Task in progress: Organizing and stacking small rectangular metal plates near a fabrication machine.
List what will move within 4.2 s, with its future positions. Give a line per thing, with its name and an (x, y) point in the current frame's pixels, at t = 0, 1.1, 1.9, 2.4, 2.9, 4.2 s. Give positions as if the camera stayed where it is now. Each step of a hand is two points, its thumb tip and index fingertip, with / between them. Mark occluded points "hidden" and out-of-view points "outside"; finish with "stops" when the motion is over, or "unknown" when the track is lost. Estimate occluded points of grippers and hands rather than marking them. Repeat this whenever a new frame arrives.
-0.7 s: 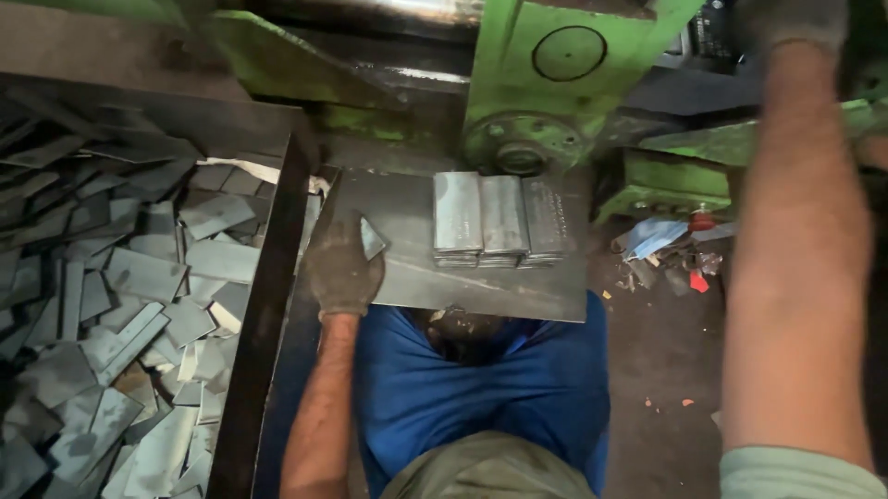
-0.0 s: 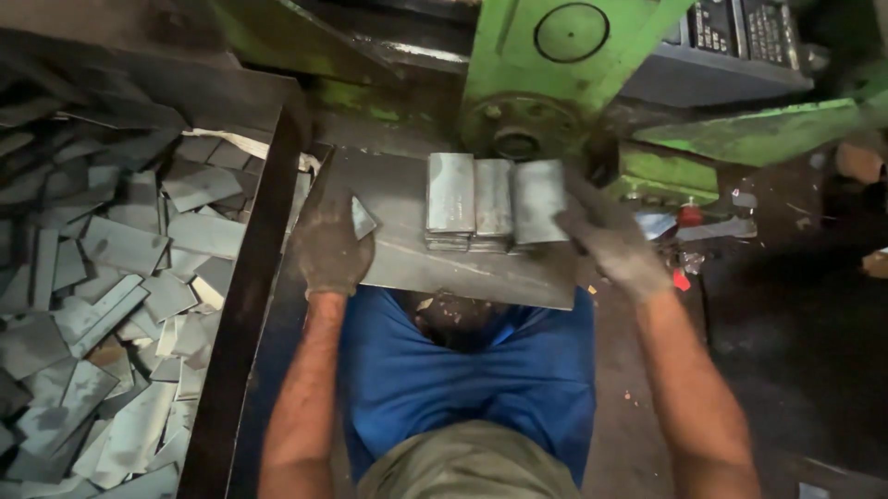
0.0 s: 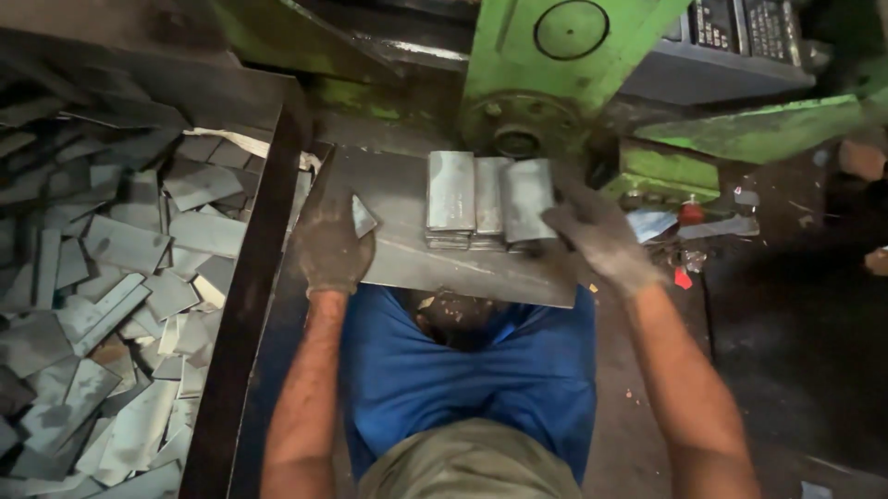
grey rectangular metal plate: (527, 201) (493, 200) (499, 196) (499, 196) (499, 196) hidden
shiny rectangular metal plate: hidden hidden hidden hidden (720, 10) (450, 195)
small bunch of blank metal plates: (361, 218) (360, 216) (364, 219) (363, 223) (366, 219) (404, 196)
left hand: (372, 231)/(346, 189) (370, 228)/(347, 190) (373, 231)/(351, 194) (369, 233)/(348, 195) (374, 229)/(353, 193) (417, 203)/(419, 178)
right hand: (549, 212)/(558, 172) (495, 249)/(472, 135) unknown

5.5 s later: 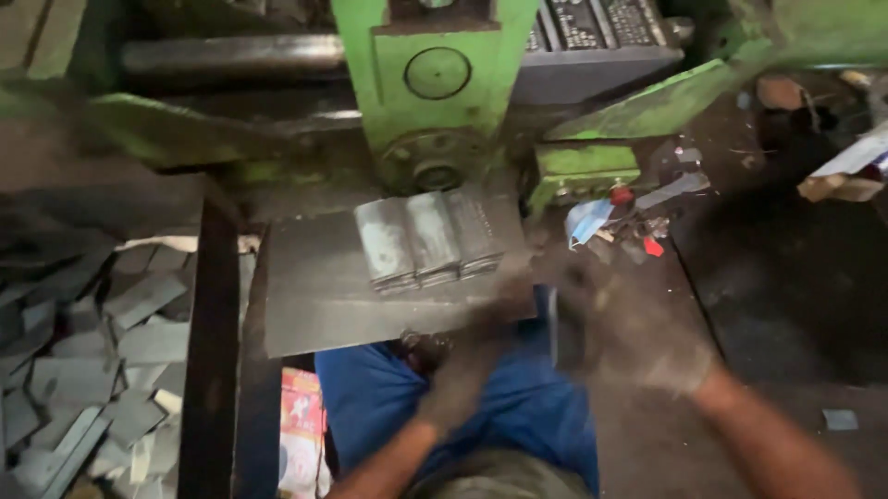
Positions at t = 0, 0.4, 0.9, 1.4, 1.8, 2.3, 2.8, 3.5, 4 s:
small bunch of blank metal plates: (566, 327) (653, 41) (626, 12) (601, 18) (576, 45) (574, 41) (562, 26) stops
left hand: (477, 368)/(504, 341) (299, 298)/(285, 286) (303, 291)/(296, 284) (302, 285)/(296, 276) (306, 281)/(300, 275) (304, 283)/(299, 277) (307, 282)/(301, 278) stops
right hand: (577, 359)/(558, 289) (647, 90)/outside (625, 58)/outside (575, 55)/outside (533, 39)/(533, 0) (541, 19)/(550, 3) (557, 30)/(554, 3) (617, 23)/outside (610, 23)/outside

